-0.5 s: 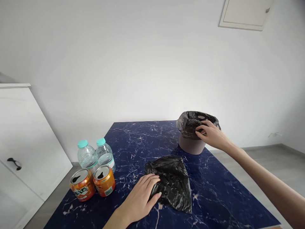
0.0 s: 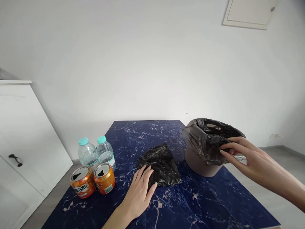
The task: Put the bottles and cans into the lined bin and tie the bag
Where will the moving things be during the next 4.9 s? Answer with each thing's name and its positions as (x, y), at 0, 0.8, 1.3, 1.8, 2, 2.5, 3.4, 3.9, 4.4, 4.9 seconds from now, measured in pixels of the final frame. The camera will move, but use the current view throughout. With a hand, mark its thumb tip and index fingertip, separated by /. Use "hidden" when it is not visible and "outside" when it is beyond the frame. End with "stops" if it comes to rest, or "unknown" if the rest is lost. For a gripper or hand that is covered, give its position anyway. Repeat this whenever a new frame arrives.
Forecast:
folded black plastic bag: (160, 166) (161, 165) (171, 141) (176, 137) stops
small bin with black liner: (210, 147) (215, 151) stops
left hand: (154, 185)/(155, 171) (144, 174)/(143, 165) (146, 175)/(146, 167) (149, 176)/(148, 171) (151, 177)/(150, 172) (155, 156)/(154, 154) (157, 158)/(158, 152) stops
right hand: (222, 153)/(219, 150) (143, 202)/(145, 180) (162, 155)/(165, 149) (167, 152)/(173, 147) (160, 160)/(161, 153) (155, 161)/(151, 155) (155, 166)/(149, 152) stops

